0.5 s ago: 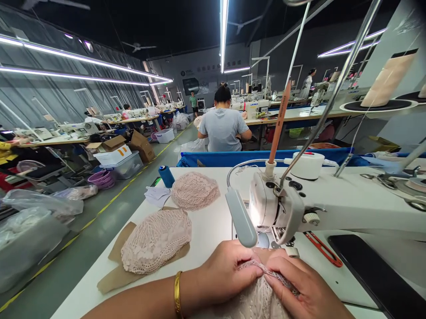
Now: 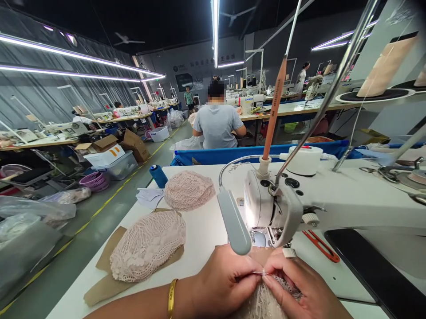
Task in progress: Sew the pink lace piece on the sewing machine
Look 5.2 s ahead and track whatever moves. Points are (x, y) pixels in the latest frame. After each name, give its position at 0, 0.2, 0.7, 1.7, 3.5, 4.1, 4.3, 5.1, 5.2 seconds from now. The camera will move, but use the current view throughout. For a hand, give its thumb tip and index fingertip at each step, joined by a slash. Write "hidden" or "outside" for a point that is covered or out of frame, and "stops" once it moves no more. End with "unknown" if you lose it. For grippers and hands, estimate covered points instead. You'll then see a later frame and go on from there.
pink lace piece: (265, 297) (266, 296) (265, 296) (264, 293) (258, 300) (257, 289) (259, 286) (260, 283) (261, 283)
left hand: (261, 274)/(269, 282) (262, 276)/(268, 281) (259, 274)/(263, 280) (258, 270)/(264, 276) (254, 287)/(245, 290) (253, 266)/(250, 269) (251, 266)/(253, 262) (255, 262)/(256, 251) (255, 262)/(257, 251)

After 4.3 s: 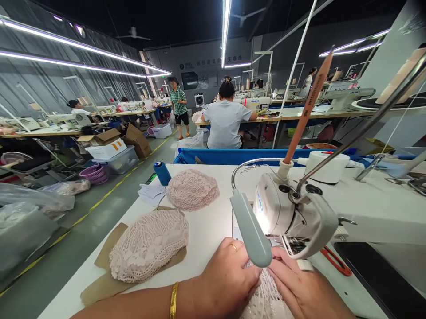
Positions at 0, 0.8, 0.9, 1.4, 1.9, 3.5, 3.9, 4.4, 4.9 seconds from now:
pink lace piece: (266, 295) (267, 293) (268, 292) (269, 286) (266, 255) (265, 268) (262, 264) (261, 257) (269, 269)
left hand: (258, 273)/(260, 269) (262, 270)/(263, 258) (262, 270)/(264, 258) (249, 297)/(249, 291) (251, 261)/(260, 263) unknown
right hand: (277, 272)/(261, 267) (279, 256)/(265, 256) (279, 256)/(265, 256) (284, 308)/(274, 293) (278, 255)/(269, 250) (277, 278)/(272, 286) (277, 273)/(262, 261) (276, 257)/(267, 260) (276, 290)/(278, 300)

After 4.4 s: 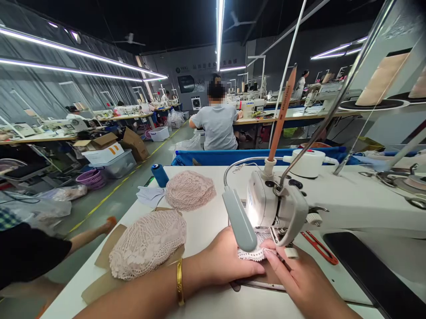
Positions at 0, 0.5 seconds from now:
pink lace piece: (255, 251) (262, 262)
left hand: (265, 271)/(255, 261) (254, 283)/(254, 286)
right hand: (269, 251)/(261, 254) (268, 281)/(270, 290)

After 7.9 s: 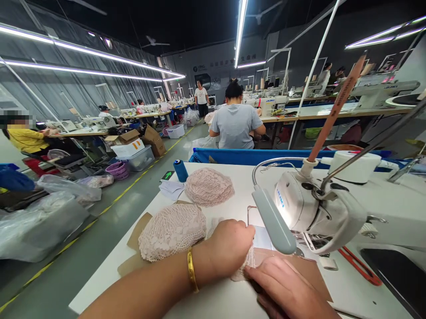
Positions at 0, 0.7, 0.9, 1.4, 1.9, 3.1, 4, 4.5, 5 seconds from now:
pink lace piece: (242, 259) (259, 272) (262, 272) (267, 270) (265, 273) (267, 274) (272, 272) (276, 271) (274, 268)
left hand: (249, 247)/(247, 249) (273, 266)/(266, 254) (266, 262)/(266, 252) (278, 263)/(278, 258) (278, 259)/(273, 264) (286, 266)/(278, 263) (271, 253)/(274, 259) (275, 263)/(273, 265) unknown
right hand: (263, 285)/(247, 271) (282, 273)/(283, 289) (280, 269)/(283, 288) (281, 261)/(280, 262) (283, 257)/(284, 267) (288, 262)/(283, 264) (283, 252)/(278, 251) (291, 264)/(279, 253) (290, 262)/(279, 246)

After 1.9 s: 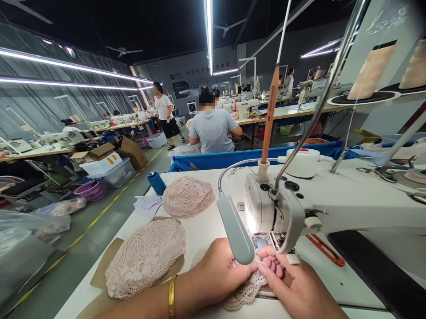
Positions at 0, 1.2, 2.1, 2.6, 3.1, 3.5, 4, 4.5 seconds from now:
pink lace piece: (246, 284) (248, 285) (253, 280) (258, 278) (259, 274) (255, 272) (254, 271) (248, 256)
left hand: (257, 266)/(254, 272) (263, 273)/(256, 271) (250, 260)/(252, 267) (254, 271)/(253, 273) unknown
right hand: (262, 261)/(265, 272) (268, 266)/(263, 270) (263, 256)/(260, 255) (272, 266)/(262, 256) (272, 264)/(262, 249) (273, 265)/(262, 247) (269, 272)/(258, 270) (266, 260)/(265, 265)

